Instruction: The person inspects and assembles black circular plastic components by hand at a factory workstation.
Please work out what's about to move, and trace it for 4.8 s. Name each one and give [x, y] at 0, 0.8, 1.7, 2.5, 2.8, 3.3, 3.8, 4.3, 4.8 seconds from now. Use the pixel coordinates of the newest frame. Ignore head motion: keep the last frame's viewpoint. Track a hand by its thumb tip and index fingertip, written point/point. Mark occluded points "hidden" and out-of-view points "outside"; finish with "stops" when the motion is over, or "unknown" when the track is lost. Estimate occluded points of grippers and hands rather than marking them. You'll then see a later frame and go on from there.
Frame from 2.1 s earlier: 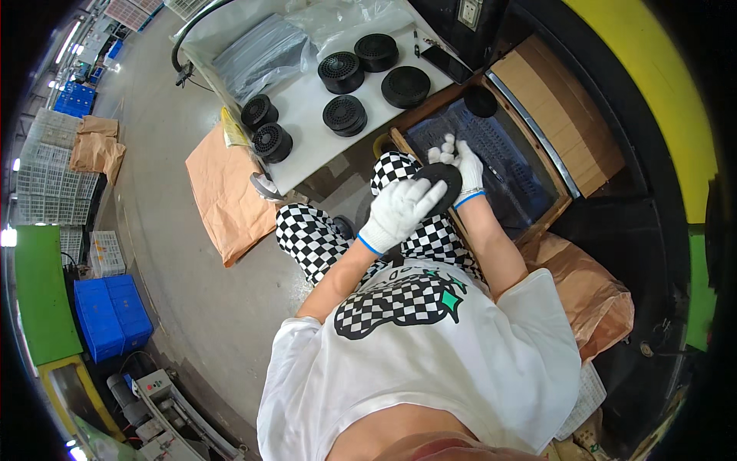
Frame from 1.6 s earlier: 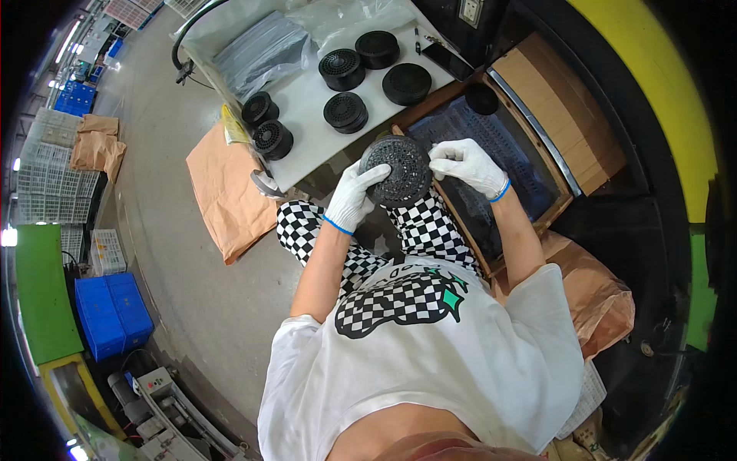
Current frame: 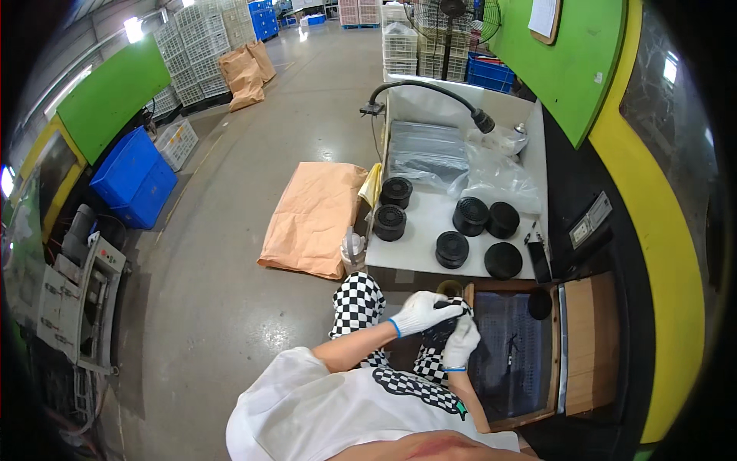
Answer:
black perforated plastic disc: [439, 324] [438, 335] [448, 311] [452, 246] stops
left hand: [460, 313]/[447, 311] [456, 305]/[440, 319] [452, 280]/[446, 295] [442, 245]/[434, 242] [428, 244]/[420, 235] [409, 334]/[410, 337] [410, 342]/[410, 346] [416, 343]/[415, 346] [416, 345]/[416, 348]
right hand: [468, 318]/[461, 317] [476, 318]/[453, 311] [471, 298]/[456, 308] [515, 272]/[516, 274] [508, 291]/[508, 295] [467, 350]/[467, 355] [461, 355]/[467, 349] [464, 357]/[471, 358] [465, 358]/[470, 359]

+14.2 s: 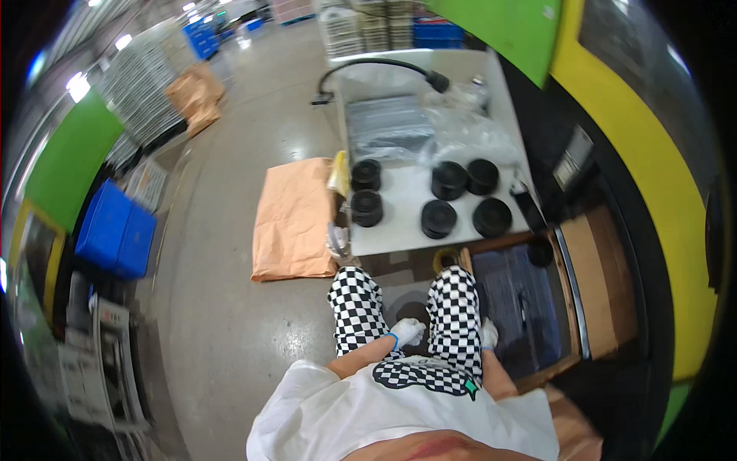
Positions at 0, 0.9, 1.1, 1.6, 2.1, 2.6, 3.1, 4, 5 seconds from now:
black perforated plastic disc: hidden hidden hidden hidden hidden [587, 332] [587, 332] [505, 288] [451, 286]
left hand: [428, 327]/[425, 333] [416, 323]/[417, 324] [417, 324]/[418, 325] [417, 324]/[418, 327] [418, 324]/[418, 327] [417, 325]/[416, 327] [418, 325]/[417, 328] [422, 304]/[422, 305] [450, 271]/[452, 269]
right hand: [478, 322]/[484, 322] [469, 314]/[475, 320] [470, 314]/[475, 320] [470, 316]/[475, 319] [470, 315]/[476, 320] [470, 316]/[475, 320] [471, 315]/[478, 320] [524, 298]/[527, 295] [487, 296]/[489, 283]

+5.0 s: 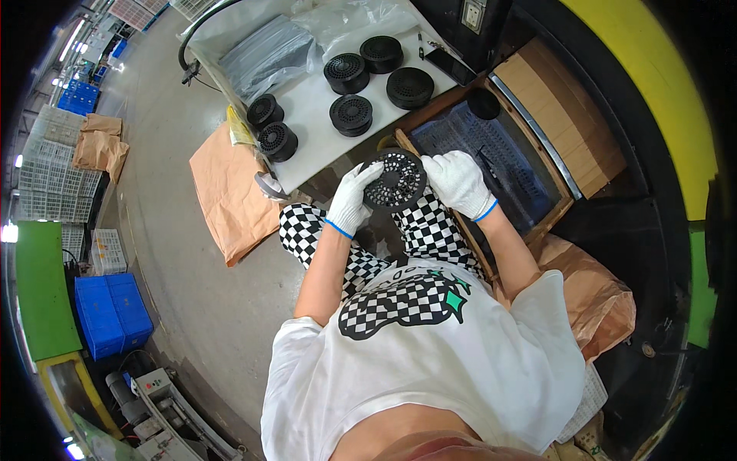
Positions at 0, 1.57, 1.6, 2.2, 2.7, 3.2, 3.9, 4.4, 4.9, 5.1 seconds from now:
black perforated plastic disc: [394, 180] [408, 175] [412, 186] [395, 222] [383, 219] [373, 206] [379, 145] [352, 114] stops
large black perforated plastic disc: hidden hidden hidden hidden hidden hidden [395, 130] [414, 88] stops
left hand: [381, 166]/[383, 162] [380, 167]/[381, 160] [394, 172]/[388, 167] [385, 172]/[383, 199] [372, 170]/[375, 195] [370, 168]/[355, 194] [368, 130]/[366, 129] [345, 117]/[322, 112] [372, 127]/[361, 97] [376, 121]/[365, 88]
right hand: [436, 175]/[431, 161] [445, 154]/[448, 143] [432, 161]/[432, 155] [419, 167]/[388, 178] [412, 165]/[380, 177] [389, 180]/[390, 180] [412, 108]/[416, 116] [432, 89]/[444, 87] [427, 80]/[436, 72] [428, 81]/[434, 76]

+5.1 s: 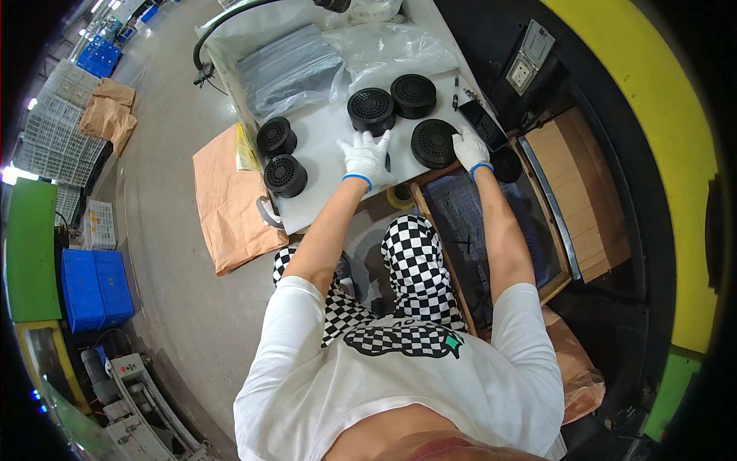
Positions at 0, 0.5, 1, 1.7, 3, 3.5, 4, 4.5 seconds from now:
slim black trimming knife: hidden hidden [496, 227] hidden [502, 251] stops
left hand: [394, 172]/[388, 133] [421, 161]/[424, 122] [362, 221]/[357, 208] [371, 275]/[372, 269] [395, 275]/[396, 278] stops
right hand: [456, 134]/[462, 128] [451, 141]/[458, 143] [488, 231]/[492, 219] [473, 218]/[480, 214] [461, 256]/[466, 260] stops

